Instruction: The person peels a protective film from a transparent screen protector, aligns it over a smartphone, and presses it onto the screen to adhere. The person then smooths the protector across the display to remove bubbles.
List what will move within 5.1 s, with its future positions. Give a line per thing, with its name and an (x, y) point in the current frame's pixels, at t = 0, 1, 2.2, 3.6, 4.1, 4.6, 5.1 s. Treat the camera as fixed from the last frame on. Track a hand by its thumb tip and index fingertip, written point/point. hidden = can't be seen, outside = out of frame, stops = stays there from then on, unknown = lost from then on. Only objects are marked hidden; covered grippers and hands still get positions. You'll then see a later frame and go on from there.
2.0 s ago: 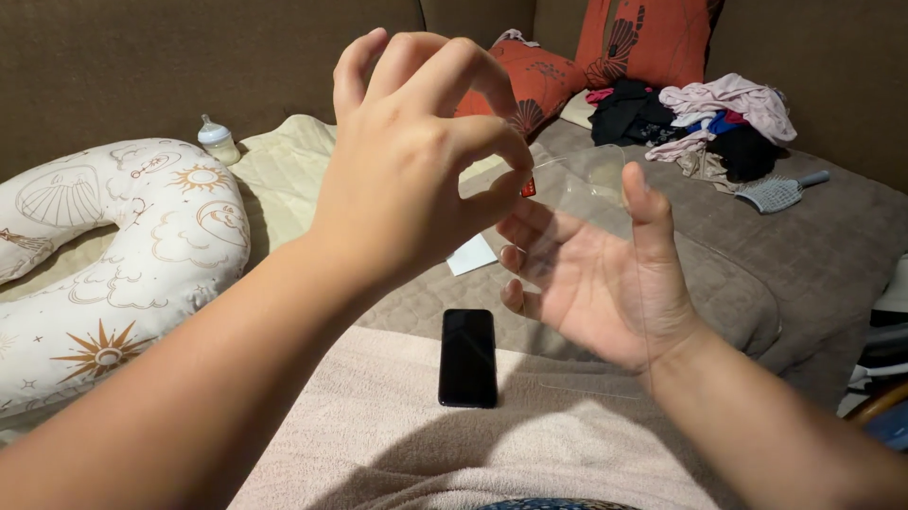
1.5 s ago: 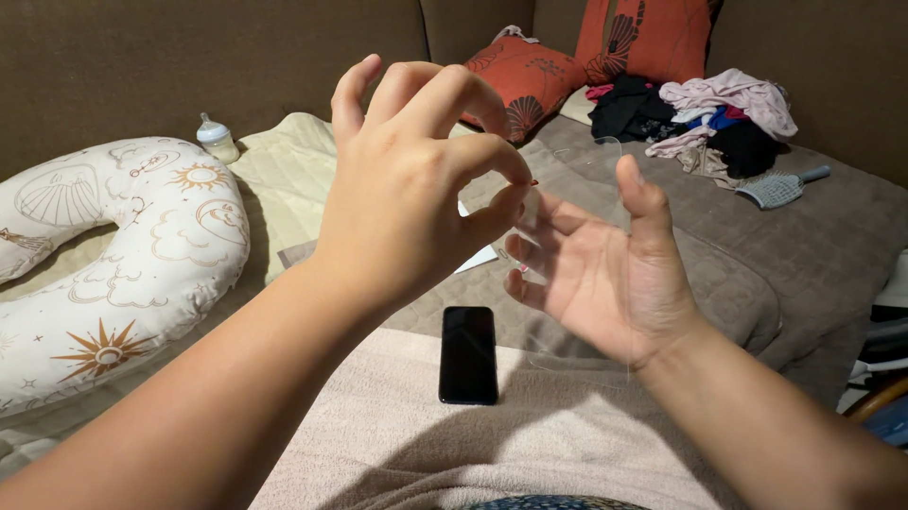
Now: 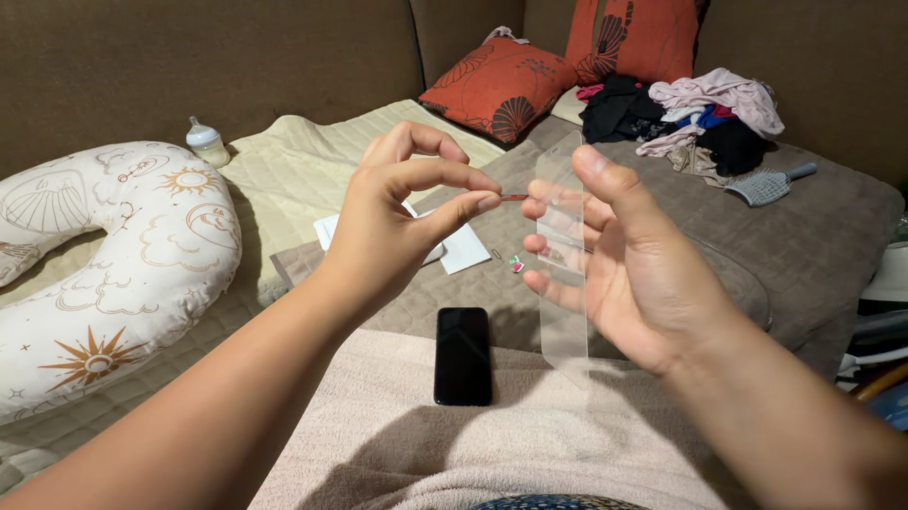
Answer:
clear glass screen protector: (565, 255) (578, 243) (601, 203) (685, 175) (677, 195) (683, 204) (686, 205)
clear backing film with red tab: (565, 305) (543, 290) (511, 213) (410, 332) (442, 302) (392, 315) (391, 305)
left hand: (490, 210)/(486, 187) (470, 229)/(466, 211) (421, 231)/(417, 213) (341, 230)/(337, 214) (387, 247)/(387, 247) (377, 279)/(378, 277) (383, 280)/(383, 280)
right hand: (600, 161)/(536, 195) (619, 146)/(561, 183) (687, 119)/(645, 169) (790, 111)/(713, 167) (773, 126)/(696, 182) (779, 124)/(700, 186) (768, 127)/(691, 188)

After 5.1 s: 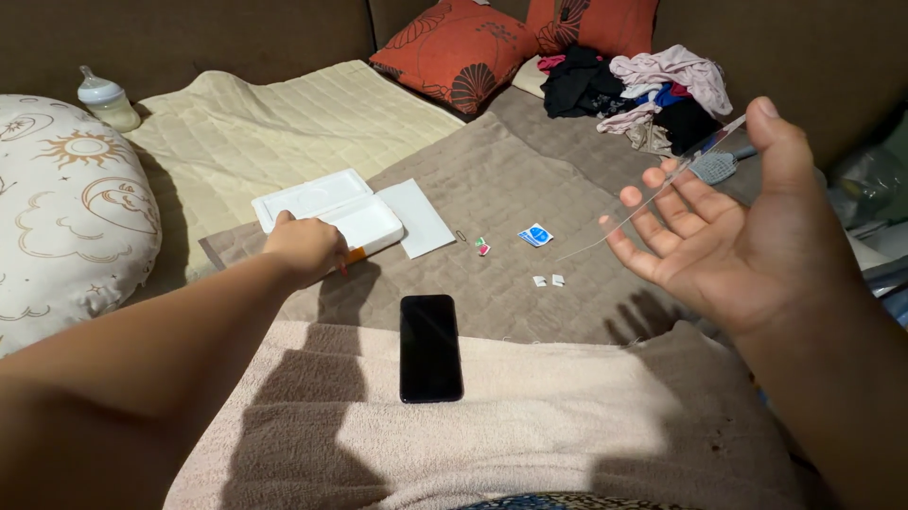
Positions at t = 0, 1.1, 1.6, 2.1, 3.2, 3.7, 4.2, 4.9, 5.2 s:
black smartphone: (430, 348) (441, 345) (454, 330) (442, 256) (458, 262) (461, 264) (446, 264) (432, 272) (435, 271)
clear glass screen protector: (661, 190) (660, 206) (682, 205) (712, 167) (738, 193) (749, 191) (670, 239) (625, 270) (626, 272)
left hand: (337, 265)/(338, 265) (399, 339)/(423, 354) (421, 335)/(445, 343) (369, 228)/(474, 217) (375, 217)/(491, 169) (379, 220)/(492, 196) (358, 212)/(472, 185) (353, 220)/(454, 203) (358, 223)/(455, 198)
right hand: (753, 109)/(664, 171) (748, 129)/(663, 187) (773, 125)/(680, 185) (843, 76)/(692, 144) (851, 112)/(700, 171) (863, 109)/(702, 165) (746, 147)/(641, 165) (644, 184)/(552, 177) (639, 187)/(570, 176)

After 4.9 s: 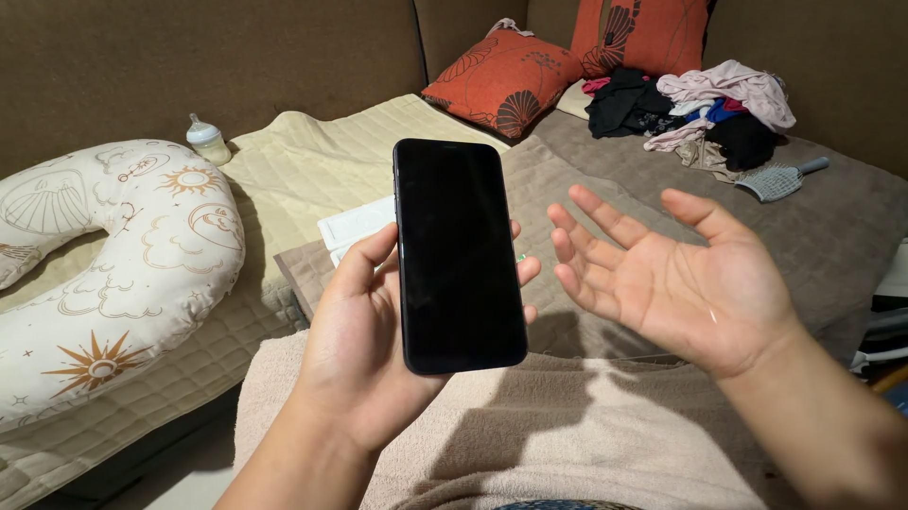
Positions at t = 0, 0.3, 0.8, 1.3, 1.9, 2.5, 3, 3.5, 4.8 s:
black smartphone: (458, 255) (460, 255) (470, 259) (470, 231) (473, 231) (466, 273) (449, 219) (513, 243) (536, 243)
clear glass screen protector: (653, 276) (653, 278) (667, 276) (666, 241) (661, 230) (660, 226) (686, 163) (690, 161) (556, 237)
left hand: (396, 228)/(484, 212) (400, 231)/(486, 209) (410, 233)/(496, 209) (403, 194)/(497, 177) (410, 193)/(500, 181) (406, 246)/(478, 223) (453, 259)/(458, 177) (491, 311)/(463, 168) (531, 332)/(481, 169)
right hand: (669, 193)/(578, 188) (664, 196)/(595, 186) (687, 210)/(606, 210) (728, 187)/(638, 189) (724, 192)/(621, 200) (734, 180)/(621, 202) (746, 139)/(659, 154) (734, 141)/(670, 145) (584, 314)/(568, 170)

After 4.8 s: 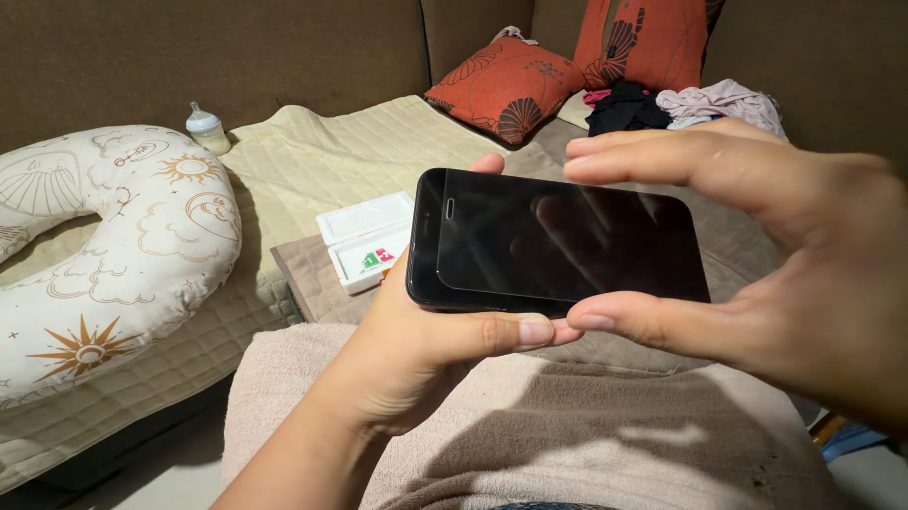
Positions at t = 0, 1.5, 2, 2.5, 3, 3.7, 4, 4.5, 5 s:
black smartphone: (550, 244) (578, 238) (583, 241) (595, 245) (599, 225) (602, 223) (604, 223) (605, 220) (588, 246)
clear glass screen protector: (573, 238) (580, 234) (594, 235) (600, 235) (606, 220) (609, 217) (610, 217) (611, 216) (591, 240)
left hand: (544, 333)/(496, 167) (529, 323)/(509, 163) (515, 308)/(519, 166) (394, 181)/(532, 159) (409, 161)/(542, 126) (416, 159)/(531, 121) (424, 159)/(542, 123) (425, 153)/(542, 121) (419, 183)/(528, 147)
right hand: (596, 317)/(590, 171) (584, 319)/(570, 211) (593, 321)/(575, 187) (597, 311)/(576, 173) (620, 304)/(594, 146) (611, 316)/(587, 175) (615, 318)/(590, 180) (615, 315)/(591, 175) (592, 334)/(571, 198)

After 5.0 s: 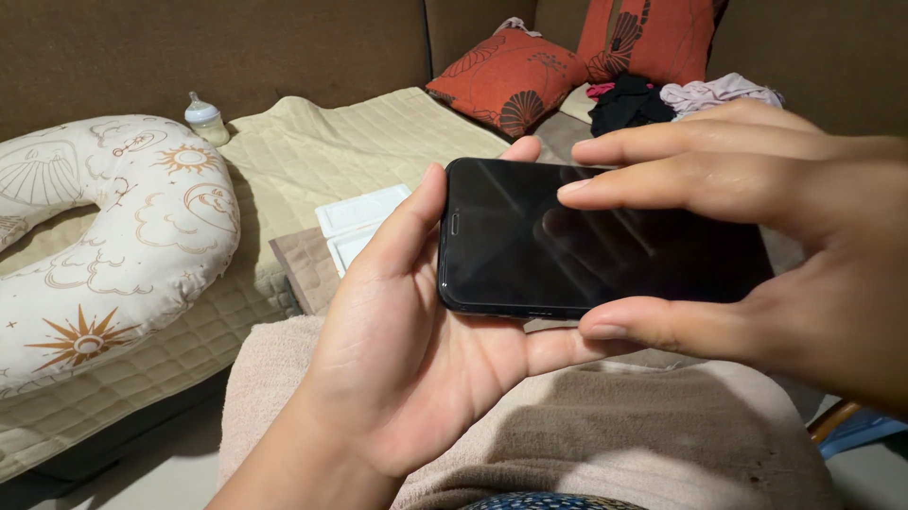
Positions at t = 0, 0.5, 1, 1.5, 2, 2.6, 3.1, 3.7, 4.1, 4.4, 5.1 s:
black smartphone: (602, 241) (591, 243) (581, 243) (529, 229) (517, 214) (535, 225) stops
clear glass screen protector: (604, 235) (596, 238) (588, 237) (540, 223) (526, 206) (540, 219) stops
left hand: (430, 175)/(541, 140) (426, 179)/(533, 147) (419, 176)/(529, 143) (351, 163)/(474, 122) (316, 138)/(458, 96) (345, 154)/(471, 111) (345, 161)/(474, 121) (351, 155)/(481, 114) (334, 153)/(479, 116) (330, 150)/(483, 119) (344, 152)/(482, 113)
right hand: (604, 330)/(585, 192) (595, 329)/(579, 192) (586, 327)/(578, 175) (528, 313)/(504, 153) (523, 306)/(496, 127) (536, 315)/(514, 142) (541, 323)/(522, 148) (541, 318)/(524, 145) (542, 323)/(531, 150) (544, 323)/(529, 151) (542, 320)/(534, 141)

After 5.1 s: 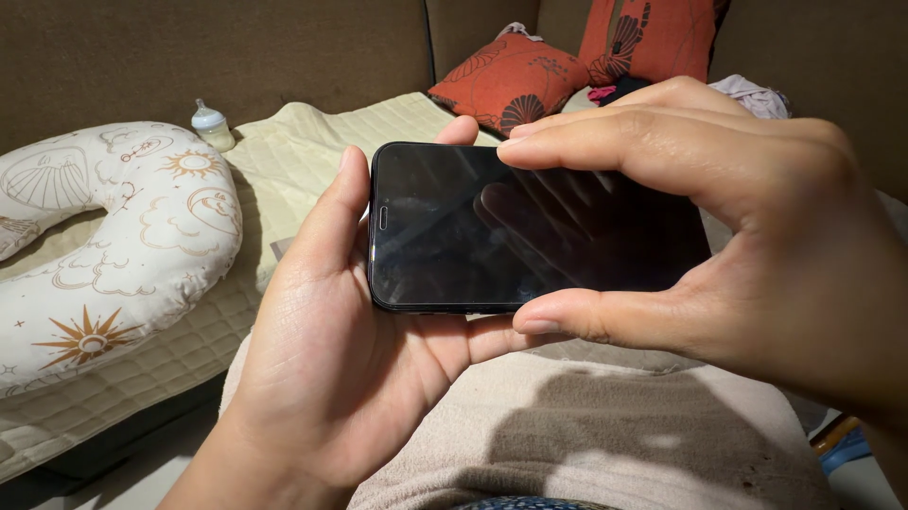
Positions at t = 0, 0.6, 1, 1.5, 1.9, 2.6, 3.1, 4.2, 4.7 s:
left hand: (346, 159)/(479, 119) (348, 159)/(477, 124) (353, 162)/(480, 131) (358, 163)/(486, 131) (357, 165)/(483, 135) (348, 155)/(485, 141) (399, 173)/(485, 154) (387, 172)/(472, 145) (387, 175)/(472, 144)

